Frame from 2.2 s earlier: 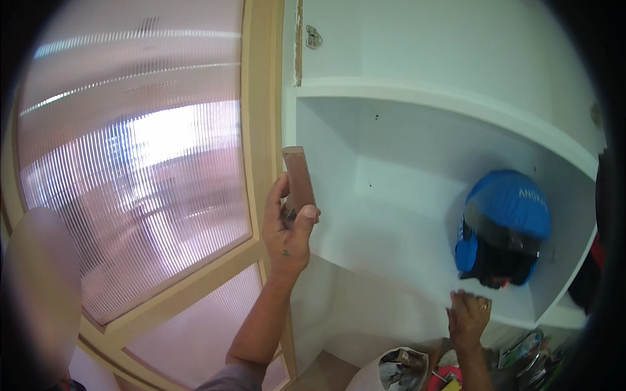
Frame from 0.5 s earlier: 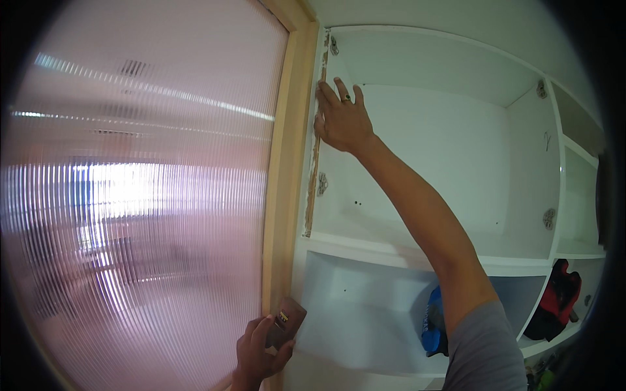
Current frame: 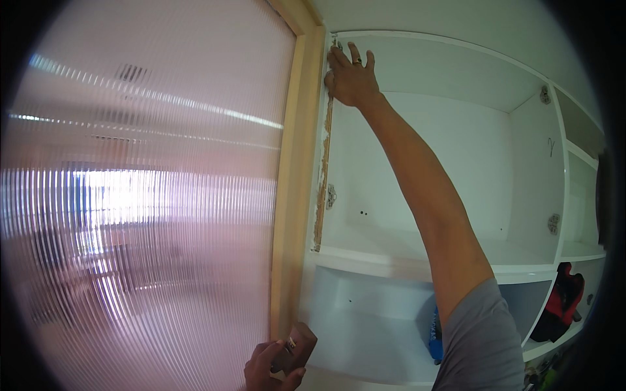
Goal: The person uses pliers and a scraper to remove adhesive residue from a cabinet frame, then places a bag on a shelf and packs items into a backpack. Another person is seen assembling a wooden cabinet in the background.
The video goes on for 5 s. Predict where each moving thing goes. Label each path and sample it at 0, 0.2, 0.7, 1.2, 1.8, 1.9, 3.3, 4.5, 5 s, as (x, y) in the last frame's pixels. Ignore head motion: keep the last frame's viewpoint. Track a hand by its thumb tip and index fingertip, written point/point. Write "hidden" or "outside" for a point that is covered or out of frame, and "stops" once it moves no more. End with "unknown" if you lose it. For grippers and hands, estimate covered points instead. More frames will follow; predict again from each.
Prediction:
left hand: (302, 364)/(282, 342) (306, 367)/(286, 342) (305, 369)/(281, 341) (307, 371)/(288, 342) (297, 361)/(284, 343) (297, 361)/(284, 342) (294, 373)/(266, 336) stops
right hand: (333, 75)/(334, 53) (334, 65)/(335, 46) (337, 63)/(336, 49) (350, 44)/(342, 40) (342, 39)/(339, 36) (341, 38)/(338, 33) (469, 67)/(469, 44) (472, 80)/(473, 48) (516, 90)/(513, 60)

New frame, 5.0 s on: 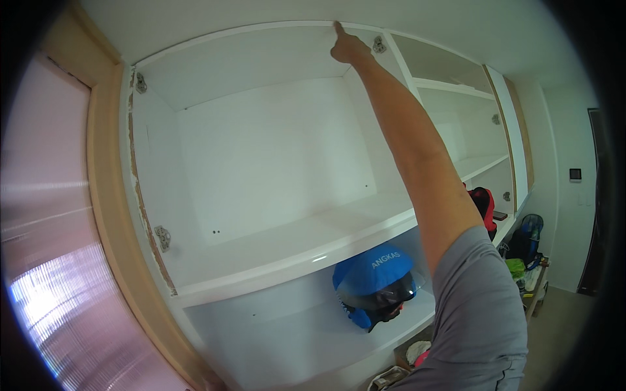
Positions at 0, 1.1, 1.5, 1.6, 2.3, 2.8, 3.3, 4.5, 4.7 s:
small wooden hand plane: hidden outside outside outside (222, 390) (218, 390) (221, 390) (231, 390) outside
left hand: outside outside/(208, 389) outside/(213, 390) outside/(213, 390) outside/(206, 385) outside/(198, 381) outside/(200, 380) outside/(223, 386) outside/(222, 387)
right hand: (339, 50)/(335, 23) (376, 49)/(373, 35) (178, 169)/(154, 153) (169, 185)/(143, 170) (198, 263)/(176, 283) (206, 268)/(178, 297) (250, 259)/(221, 284) (400, 335)/(379, 320) (414, 329)/(392, 313)

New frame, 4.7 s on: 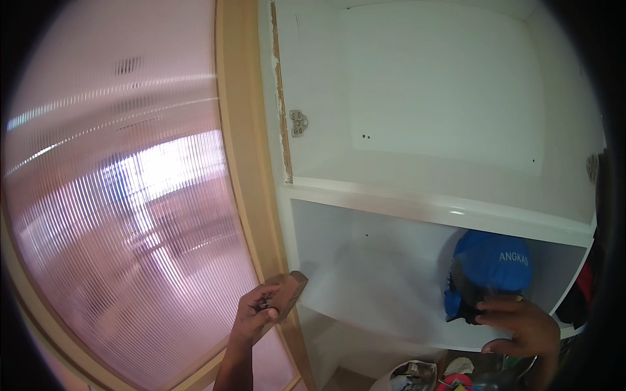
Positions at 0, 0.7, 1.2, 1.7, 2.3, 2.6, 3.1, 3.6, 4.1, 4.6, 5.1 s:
small wooden hand plane: (286, 296) (315, 298) (395, 358) (437, 343) (386, 298) (386, 292) (384, 294) (383, 296) stops
wide chisel-like scraper: hidden hidden hidden hidden hidden hidden hidden hidden hidden (499, 335) (332, 243)
left hand: (277, 311)/(281, 288) (295, 311)/(311, 285) (372, 369)/(390, 336) (419, 355)/(423, 316) (382, 297)/(364, 270) (373, 290)/(363, 264) unknown
right hand: (481, 356)/(482, 322) (483, 385)/(480, 356) unknown

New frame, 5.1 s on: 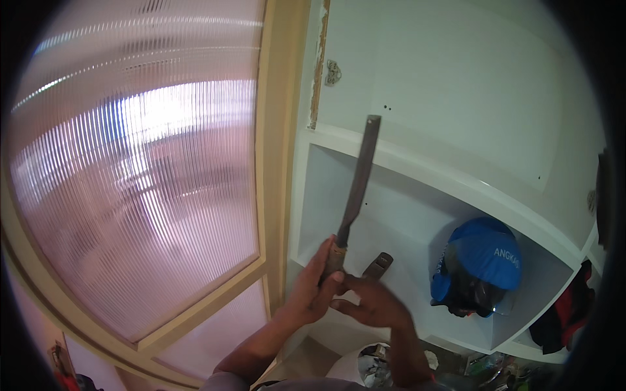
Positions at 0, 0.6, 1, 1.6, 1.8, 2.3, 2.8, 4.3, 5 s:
wide chisel-like scraper: (352, 207) (326, 148) (329, 141) (332, 135) (332, 137) (332, 125) (332, 127) (330, 120) (332, 106)
left hand: (338, 276)/(329, 240) (321, 210)/(304, 183) (325, 202)/(308, 175) (327, 195)/(311, 169) (329, 197)/(311, 170) (329, 187)/(311, 160) (328, 186)/(311, 161) (329, 173)/(311, 147) (331, 163)/(312, 135)
right hand: (336, 301)/(332, 270) (324, 106)/(344, 113) (327, 95)/(341, 105) (329, 90)/(345, 102) (329, 89)/(347, 101) (327, 78)/(343, 90) (328, 79)/(345, 94) (330, 67)/(347, 77) (332, 55)/(348, 67)

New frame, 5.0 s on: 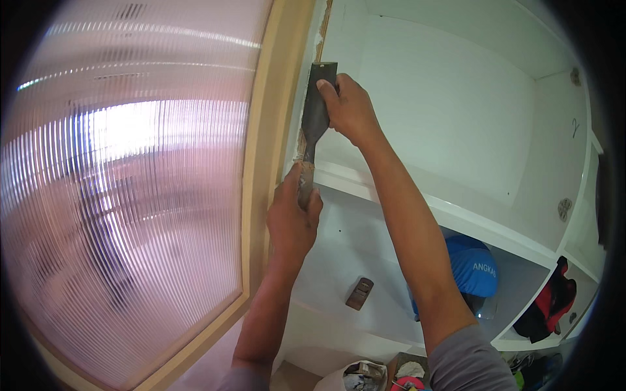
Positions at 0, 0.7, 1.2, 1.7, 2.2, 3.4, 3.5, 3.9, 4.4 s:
wide chisel-like scraper: (313, 132) (314, 122) (313, 125) (312, 122) (311, 122) (313, 116) (313, 115) (316, 108) (317, 105)
left hand: (316, 192)/(297, 163) (315, 181)/(298, 154) (313, 182)/(296, 156) (313, 179)/(296, 152) (312, 180)/(295, 152) (314, 174)/(297, 144) (314, 174)/(297, 145) (318, 165)/(301, 137) (319, 160)/(301, 132)
right hand: (321, 80)/(334, 93) (321, 74)/(333, 89) (322, 75)/(333, 90) (323, 71)/(333, 87) (322, 73)/(333, 88) (324, 66)/(332, 81) (324, 67)/(332, 81) (326, 57)/(335, 69) (327, 57)/(334, 68)

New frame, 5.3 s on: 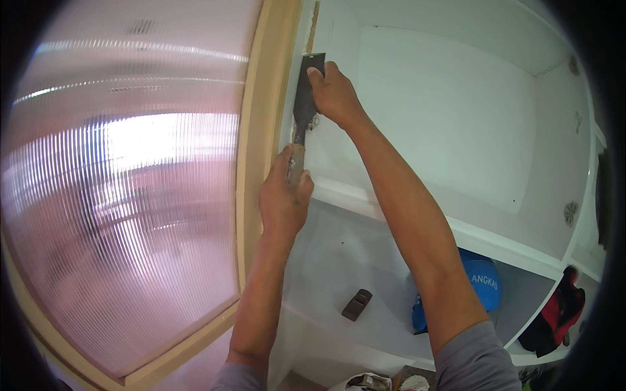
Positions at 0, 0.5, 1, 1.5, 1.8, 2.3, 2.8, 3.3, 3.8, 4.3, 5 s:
wide chisel-like scraper: (302, 119) (300, 117) (304, 114) (303, 110) (305, 101) (304, 100) (315, 84) (312, 90) (316, 84) (316, 81) (322, 58)
left hand: (306, 175)/(287, 150) (305, 173)/(287, 148) (306, 171)/(288, 146) (307, 166)/(288, 140) (308, 158)/(289, 132) (310, 152)/(292, 126) (319, 136)/(304, 110) (317, 140)/(301, 117) (321, 131)/(306, 108) (321, 130)/(308, 108) (328, 104)/(314, 83)
right hand: (310, 72)/(321, 80) (310, 68)/(321, 78) (312, 65)/(322, 76) (313, 61)/(324, 72) (313, 55)/(324, 65) (313, 51)/(324, 62) (320, 41)/(330, 50) (318, 45)/(329, 52) (321, 37)/(331, 45) (322, 38)/(331, 45) (328, 19)/(335, 28)

